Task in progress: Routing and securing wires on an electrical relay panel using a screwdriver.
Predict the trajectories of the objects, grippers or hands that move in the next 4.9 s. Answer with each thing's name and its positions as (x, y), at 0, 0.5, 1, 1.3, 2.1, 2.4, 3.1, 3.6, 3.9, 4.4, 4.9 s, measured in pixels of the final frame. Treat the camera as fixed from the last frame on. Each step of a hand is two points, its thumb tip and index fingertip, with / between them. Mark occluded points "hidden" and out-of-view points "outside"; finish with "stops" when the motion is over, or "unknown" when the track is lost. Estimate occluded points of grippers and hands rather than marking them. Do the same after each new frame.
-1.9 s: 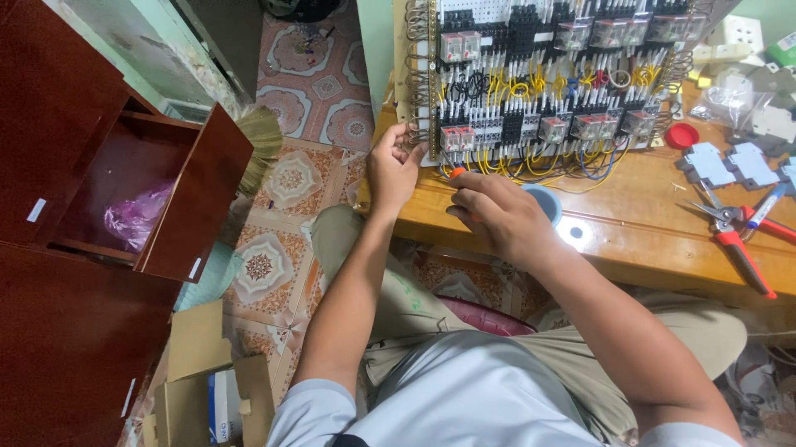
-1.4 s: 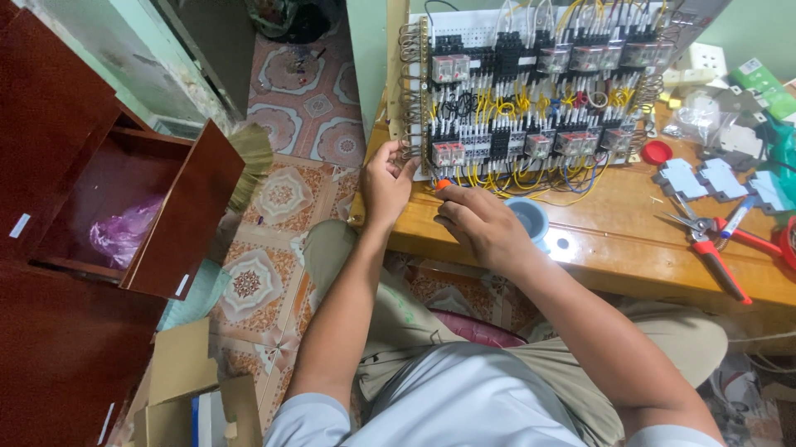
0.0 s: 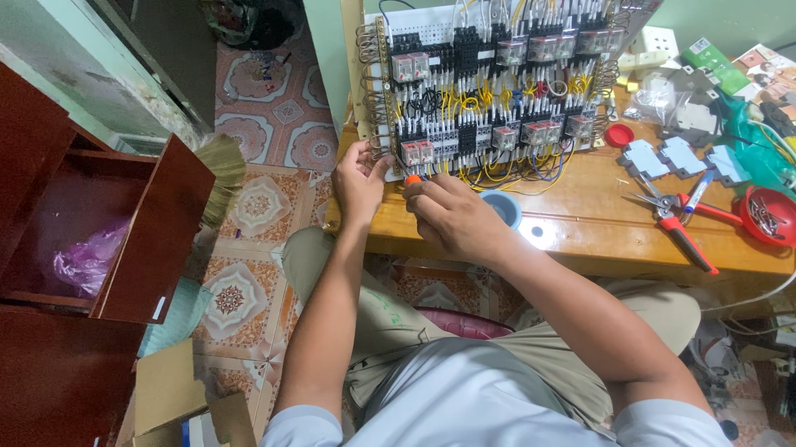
left hand: (391, 157)/(375, 145) (392, 156)/(375, 144) (391, 153)/(375, 147) (387, 147)/(372, 138) (383, 148)/(370, 123) (374, 152)/(369, 130) (375, 149)/(370, 135) (357, 147)/(356, 128) (349, 138)/(348, 129) outside/(773, 71) outside
right hand: (416, 214)/(412, 211) (415, 214)/(413, 213) (411, 203)/(411, 204) (386, 179)/(397, 169) (374, 189)/(377, 166) (381, 174)/(369, 165) (389, 175)/(366, 166) (393, 171)/(369, 162) (393, 172)/(375, 162) (406, 203)/(405, 183) (473, 193)/(475, 170)

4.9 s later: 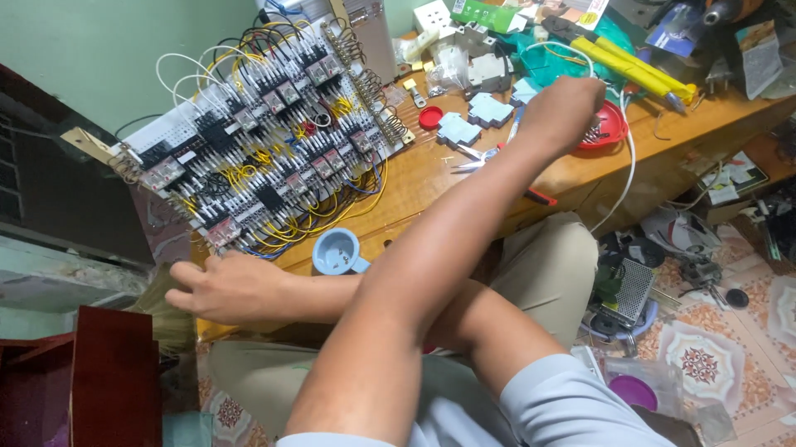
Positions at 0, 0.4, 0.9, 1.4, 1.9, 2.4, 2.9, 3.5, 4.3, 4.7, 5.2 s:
left hand: (576, 114)/(585, 117) (554, 110)/(567, 60) (68, 257)/(56, 244) (217, 248)/(185, 245) (221, 249)/(194, 246) (220, 250)/(196, 246) (221, 250)/(201, 246) (221, 249)/(205, 245) (220, 248)/(211, 244) (222, 249)/(216, 247) (222, 248)/(218, 247)
right hand: (260, 269)/(249, 250) (263, 271)/(254, 258) (197, 297)/(186, 290) (175, 291)/(156, 287) (167, 296)/(155, 292) (179, 294)/(164, 288) (177, 290)/(162, 288) (183, 288)/(158, 288) (188, 289)/(171, 287) (185, 295)/(155, 292) (191, 293)/(158, 289)

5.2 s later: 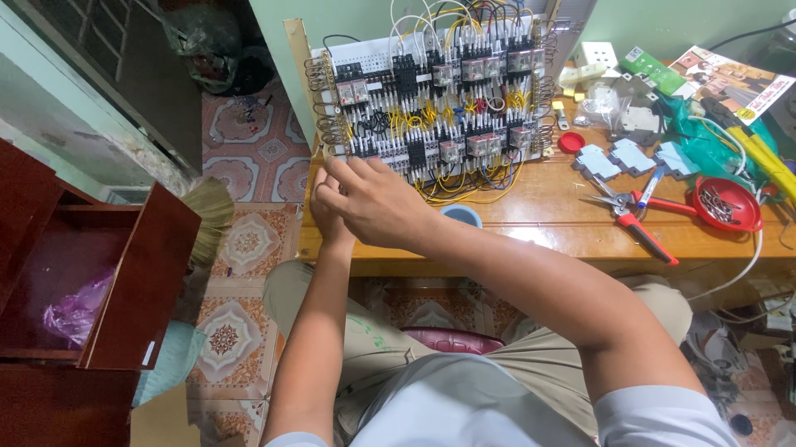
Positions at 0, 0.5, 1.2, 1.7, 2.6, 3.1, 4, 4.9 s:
screwdriver with orange and blue handle: hidden hidden hidden (553, 179) (541, 196) (539, 197) (440, 203) (355, 199)
left hand: (352, 176)/(348, 174) (354, 178)/(350, 175) (352, 176)/(348, 170) (377, 188)/(378, 186) (415, 189)/(418, 185) (338, 165)/(319, 162) (339, 174)/(333, 162) (337, 174)/(329, 165)
right hand: (342, 202)/(322, 186) (337, 200)/(321, 185) (390, 186)/(387, 184) (580, 183)/(588, 178) (563, 198)/(570, 191) (560, 198)/(567, 193) (460, 217)/(470, 198) (365, 228)/(360, 228)

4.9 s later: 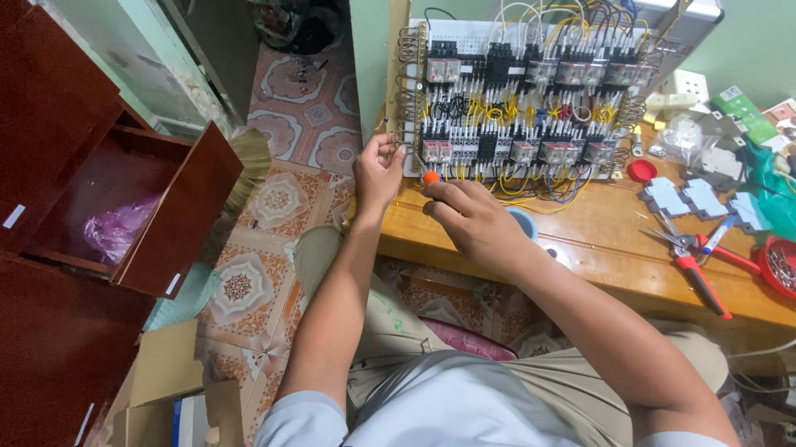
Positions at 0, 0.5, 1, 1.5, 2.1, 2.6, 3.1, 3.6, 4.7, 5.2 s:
screwdriver with orange and blue handle: (430, 179) (429, 174) (422, 172) (415, 170) (415, 169) (422, 161) hidden hidden hidden hidden
left hand: (402, 151)/(397, 140) (407, 150)/(398, 144) (408, 147)/(398, 142) (401, 164)/(397, 163) (404, 165)/(395, 147) (413, 153)/(397, 148) (413, 153)/(398, 150) (402, 148)/(396, 153) (375, 141)/(380, 150) (555, 302)/(538, 310)
right hand: (434, 211)/(428, 210) (426, 206)/(426, 206) (415, 190)/(423, 187) (408, 176)/(395, 165) (410, 180)/(396, 171) (410, 172)/(401, 159) (413, 169)/(404, 151) (413, 166)/(402, 153) (411, 169)/(405, 151) (420, 164)/(415, 156)

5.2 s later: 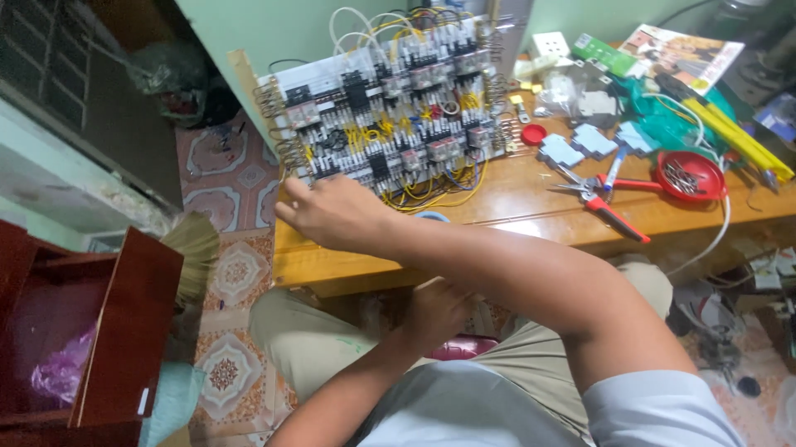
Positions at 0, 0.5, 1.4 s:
left hand: (480, 288)/(468, 301) (680, 201)/(682, 195) (455, 318)/(462, 308)
right hand: (300, 211)/(292, 207) (297, 232)/(286, 234) (302, 231)/(293, 229)

